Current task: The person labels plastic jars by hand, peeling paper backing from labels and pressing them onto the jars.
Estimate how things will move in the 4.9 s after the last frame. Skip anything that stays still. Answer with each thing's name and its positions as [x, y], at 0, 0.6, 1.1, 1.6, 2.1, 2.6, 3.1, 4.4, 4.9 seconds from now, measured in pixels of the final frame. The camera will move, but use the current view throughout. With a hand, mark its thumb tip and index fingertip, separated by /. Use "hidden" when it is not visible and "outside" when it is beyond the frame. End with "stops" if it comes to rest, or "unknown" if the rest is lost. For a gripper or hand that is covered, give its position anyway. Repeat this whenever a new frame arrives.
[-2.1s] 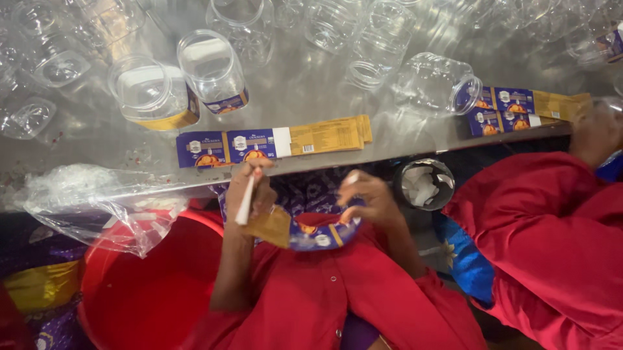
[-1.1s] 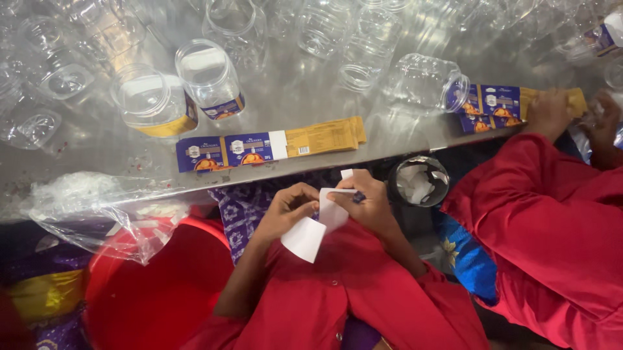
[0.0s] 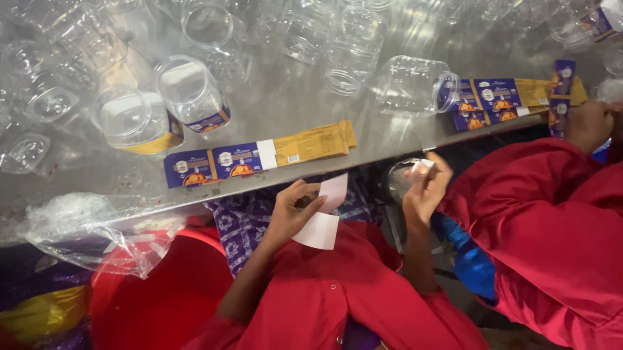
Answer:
purple and yellow label: [322, 210] [386, 182] [448, 173] [493, 163] [386, 207] [324, 254] [323, 256] [319, 194] [304, 196]
clear plastic jar: [349, 66] [349, 66] [363, 34] [331, 215] [312, 237] [301, 252] [304, 250] [297, 207] [270, 183]
left hand: [324, 200]/[322, 189] [389, 181]/[383, 161] [372, 74]/[366, 68] [316, 177]/[317, 179] [311, 219]/[298, 204] [302, 257]/[285, 236] [303, 267]/[291, 233] [306, 216]/[288, 206] [290, 205]/[261, 190]
right hand: [416, 168]/[421, 158] [403, 174]/[401, 166] [485, 175]/[478, 158] [517, 163]/[518, 149] [389, 198]/[388, 190] [348, 225]/[346, 216] [332, 217]/[331, 213] [325, 209]/[326, 201] [331, 212]/[318, 191]

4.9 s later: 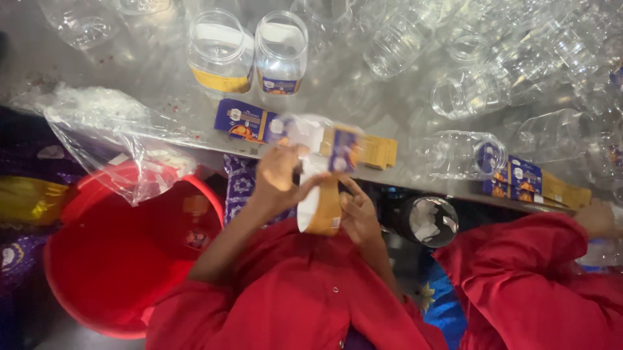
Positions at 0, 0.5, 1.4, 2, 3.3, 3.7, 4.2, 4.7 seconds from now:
purple and yellow label: [333, 175] [341, 158] hidden hidden hidden hidden hidden hidden
clear plastic jar: [317, 146] [325, 142] [269, 115] hidden hidden hidden hidden hidden
labelled jar showing yellow side: [221, 53] [221, 53] [217, 64] [158, 283] hidden hidden hidden hidden
purple and yellow label: hidden [310, 131] [379, 182] [346, 184] [337, 227] [356, 232] [359, 213] [326, 179]
left hand: [324, 175]/[305, 150] [333, 172]/[314, 147] [260, 88]/[264, 70] [155, 228]/[124, 226] [344, 204]/[352, 197] [373, 217]/[377, 210] [372, 202]/[379, 197] [327, 150]/[315, 129]
right hand: [346, 201]/[339, 179] [324, 191]/[316, 183] [391, 186]/[386, 180] [370, 171]/[368, 164] [353, 200]/[357, 190] [381, 210]/[382, 198] [475, 210]/[456, 206] [348, 212]/[353, 207]

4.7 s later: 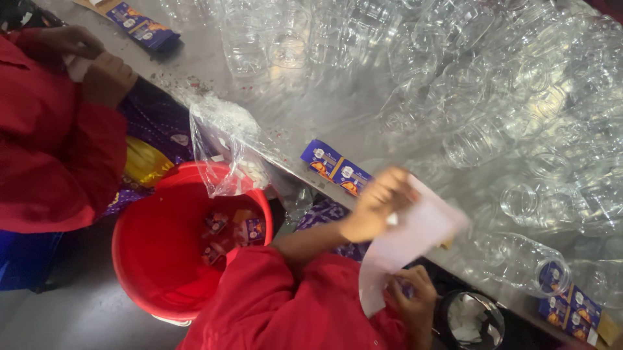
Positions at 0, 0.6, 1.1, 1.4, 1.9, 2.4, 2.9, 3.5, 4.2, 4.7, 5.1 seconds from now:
purple and yellow label: [407, 233] [383, 236] [372, 249] [381, 255] [393, 253] [366, 227] [356, 212] [361, 215] [348, 221] [346, 214] [345, 215]
left hand: [411, 211]/[407, 190] [392, 209]/[392, 206] [388, 219]/[388, 217] [388, 235]/[394, 229] [387, 241]/[390, 233] [358, 216]/[360, 213] [345, 198]/[349, 197] [355, 202]/[356, 200] [338, 208]/[342, 204] [338, 201]/[341, 197] [338, 198]/[342, 197]
right hand: [393, 279]/[399, 277] [398, 272]/[400, 274] [388, 270]/[390, 270] [385, 275]/[387, 275] [388, 283]/[390, 283] [454, 268]/[456, 273] [477, 313]/[467, 319] [467, 319]/[455, 325] [459, 295]/[458, 309] [461, 299]/[460, 311] [466, 305]/[458, 322]

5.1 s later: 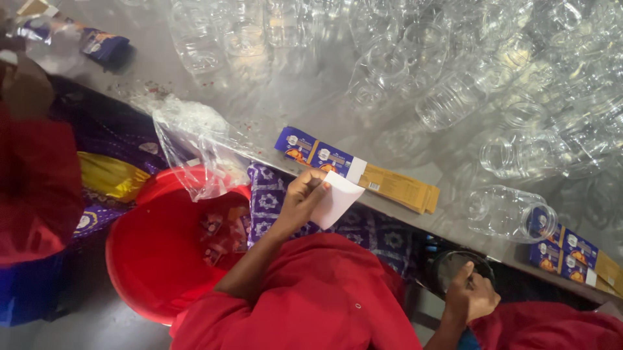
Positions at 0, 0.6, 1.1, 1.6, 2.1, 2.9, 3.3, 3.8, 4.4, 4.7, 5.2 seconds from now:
purple and yellow label: [336, 199] [341, 197] [340, 198] [337, 198] [331, 201] [323, 206] [324, 208] [317, 200] [339, 175] [346, 189] [292, 200]
left hand: [326, 184]/[329, 182] [329, 186]/[332, 184] [327, 189]/[330, 186] [322, 188]/[325, 185] [317, 191]/[319, 188] [308, 197]/[310, 193] [309, 199]/[311, 194] [307, 195]/[304, 184] [323, 174]/[327, 165] [331, 186]/[334, 180] [230, 160]/[228, 153]
right hand: [469, 264]/[464, 281] [469, 267]/[462, 286] [469, 261]/[466, 277] [460, 253]/[463, 268] [468, 271]/[462, 285] [481, 269]/[475, 274] [475, 260]/[468, 268] [487, 265]/[476, 276] [471, 265]/[467, 278] [345, 248]/[365, 217] [370, 225]/[374, 222]

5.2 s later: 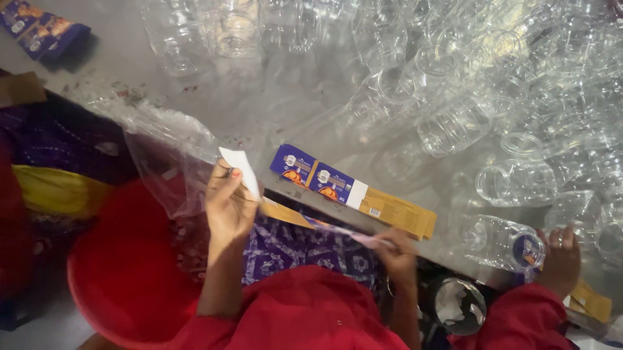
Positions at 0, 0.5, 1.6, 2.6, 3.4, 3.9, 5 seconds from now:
purple and yellow label: [297, 218] [332, 263] [334, 265] [324, 220] [400, 242] [407, 229] [397, 216]
clear plastic jar: [175, 39] [175, 39] [175, 39] [175, 39] [175, 39] [175, 39] [248, 124]
left hand: [236, 177]/[234, 169] [339, 255]/[339, 249] [344, 242]/[349, 234] [323, 211]/[320, 206] [306, 194]/[302, 194] [223, 41]/[178, 12] [288, 112]/[255, 63]
right hand: [373, 243]/[376, 240] [350, 238]/[352, 239] [359, 234]/[355, 231] [438, 266]/[443, 262] [435, 232]/[429, 229] [424, 232]/[429, 228] [419, 233]/[423, 230]

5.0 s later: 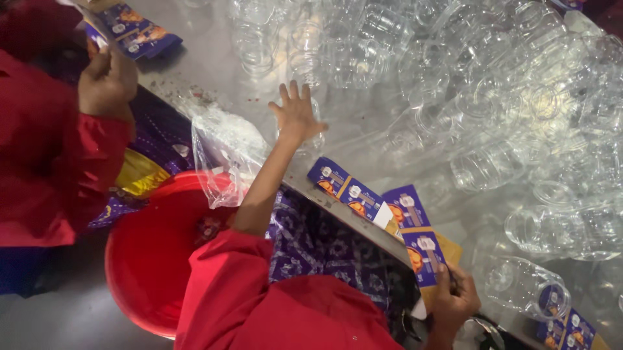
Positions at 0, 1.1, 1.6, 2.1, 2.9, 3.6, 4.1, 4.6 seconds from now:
purple and yellow label: [421, 248] [334, 299] [336, 301] [354, 235] [342, 250] hidden hidden hidden
clear plastic jar: [302, 128] [335, 277] [339, 283] [361, 217] [340, 240] hidden hidden hidden
stack of purple and yellow labels: [382, 214] [382, 214] [382, 214] [382, 214] [382, 214] [380, 212] [348, 194] [349, 194]
purple and yellow label: hidden hidden hidden hidden [387, 218] [380, 212] [349, 192] [350, 192]
left hand: [327, 131]/[304, 83] [319, 292]/[311, 267] [312, 295]/[314, 268] [333, 240]/[321, 230] [323, 260]/[307, 245] [380, 237]/[381, 206] [374, 231]/[380, 195] [386, 218]/[389, 213]
right hand: [441, 268]/[446, 266] [369, 285]/[374, 279] [350, 272]/[349, 271] [356, 261]/[366, 254] [345, 260]/[348, 256] [446, 256]/[458, 249] [446, 253]/[454, 245] [440, 250]/[448, 243]

